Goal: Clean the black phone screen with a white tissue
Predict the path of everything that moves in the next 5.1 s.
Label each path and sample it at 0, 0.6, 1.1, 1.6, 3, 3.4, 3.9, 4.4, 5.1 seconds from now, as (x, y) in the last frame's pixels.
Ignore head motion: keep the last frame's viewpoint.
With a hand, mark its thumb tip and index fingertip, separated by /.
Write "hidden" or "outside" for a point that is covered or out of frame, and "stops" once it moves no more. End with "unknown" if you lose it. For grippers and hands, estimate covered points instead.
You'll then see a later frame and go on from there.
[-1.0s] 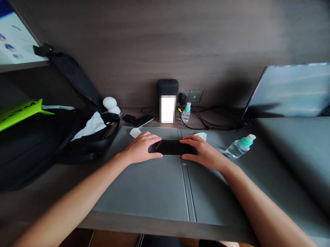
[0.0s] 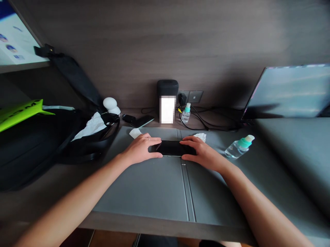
left hand: (162, 154)/(164, 141) (162, 155)/(164, 142) (162, 155)/(164, 142) (161, 153)/(163, 142) (159, 155)/(159, 142) (159, 155)/(159, 143) (159, 155)/(159, 143) (159, 155)/(159, 143) (135, 133)/(141, 128)
right hand: (183, 156)/(179, 142) (185, 156)/(182, 139) (185, 155)/(182, 140) (185, 154)/(183, 139) (184, 140)/(180, 147) (169, 148)/(167, 150) (185, 139)/(182, 148) (186, 139)/(182, 148) (183, 141)/(175, 141)

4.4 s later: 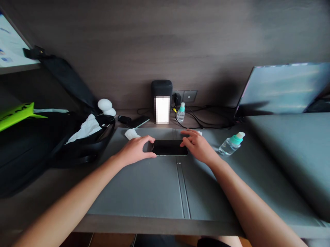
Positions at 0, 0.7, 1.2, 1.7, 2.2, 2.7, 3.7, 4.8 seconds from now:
folded white tissue: (131, 134) (135, 136) (151, 140) (171, 141) (157, 149) (158, 149) (162, 146) (172, 146)
left hand: (154, 155)/(154, 143) (130, 134)/(136, 129) (148, 142)/(149, 142) (154, 152)/(156, 141) (153, 154)/(151, 146) stops
right hand: (181, 138)/(177, 147) (177, 141)/(170, 140) (169, 151)/(167, 133) (173, 146)/(168, 144) (154, 166)/(154, 153) (155, 157)/(156, 153) (160, 150)/(159, 151) (171, 148)/(171, 149)

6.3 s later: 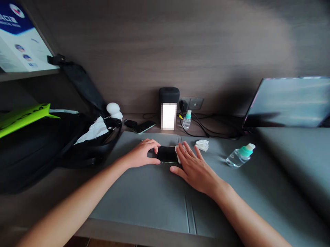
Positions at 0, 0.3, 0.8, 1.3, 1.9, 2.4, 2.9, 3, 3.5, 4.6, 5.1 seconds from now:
folded white tissue: (179, 154) (187, 147) (188, 148) (174, 153) (182, 152) (176, 160) (188, 152) (185, 151) (168, 150) (189, 151) (166, 147)
left hand: (158, 162)/(155, 155) (158, 161)/(155, 155) (158, 162)/(156, 155) (158, 162)/(156, 155) (158, 161)/(155, 155) (158, 161)/(155, 155) (159, 161)/(156, 155) (159, 161)/(156, 155) (157, 160)/(155, 149) (157, 161)/(159, 149) (157, 160)/(155, 149)
right hand: (170, 168)/(176, 148) (167, 169)/(169, 147) (169, 170)/(173, 150) (168, 172)/(168, 156) (173, 164)/(175, 153) (167, 171)/(167, 149) (163, 175)/(174, 149) (161, 176)/(171, 149) (141, 186)/(155, 148) (167, 177)/(176, 148) (141, 177)/(154, 145)

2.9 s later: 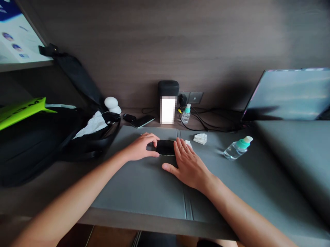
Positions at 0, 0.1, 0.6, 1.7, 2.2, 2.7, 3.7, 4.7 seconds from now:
folded white tissue: (187, 145) (184, 144) (167, 144) (188, 144) (165, 141) (165, 141) (181, 144) (178, 149)
left hand: (158, 155)/(155, 148) (158, 155)/(155, 148) (156, 153)/(154, 143) (156, 154)/(158, 142) (156, 153)/(154, 142) (157, 154)/(155, 141) (157, 154)/(159, 142) (157, 155)/(156, 145)
right hand: (162, 167)/(173, 143) (160, 168)/(170, 143) (140, 177)/(155, 142) (166, 169)/(175, 141) (141, 169)/(154, 139) (147, 172)/(153, 139) (155, 165)/(173, 142) (156, 173)/(171, 149)

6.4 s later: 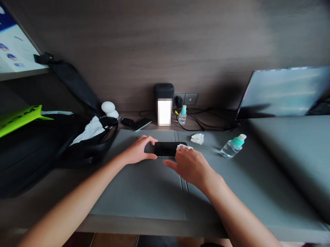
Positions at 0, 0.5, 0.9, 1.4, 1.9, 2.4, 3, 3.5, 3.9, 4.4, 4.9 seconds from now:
folded white tissue: (184, 148) (176, 143) (158, 146) (178, 147) (165, 145) (172, 148) (176, 148) (169, 152) (168, 151) (171, 149) (172, 150)
right hand: (166, 161)/(178, 158) (157, 161)/(169, 145) (145, 173)/(151, 149) (160, 162)/(170, 152) (150, 171)/(157, 147) (175, 160)/(169, 156) (175, 152)/(172, 153) (171, 153)/(168, 155) (171, 152)/(167, 154) stops

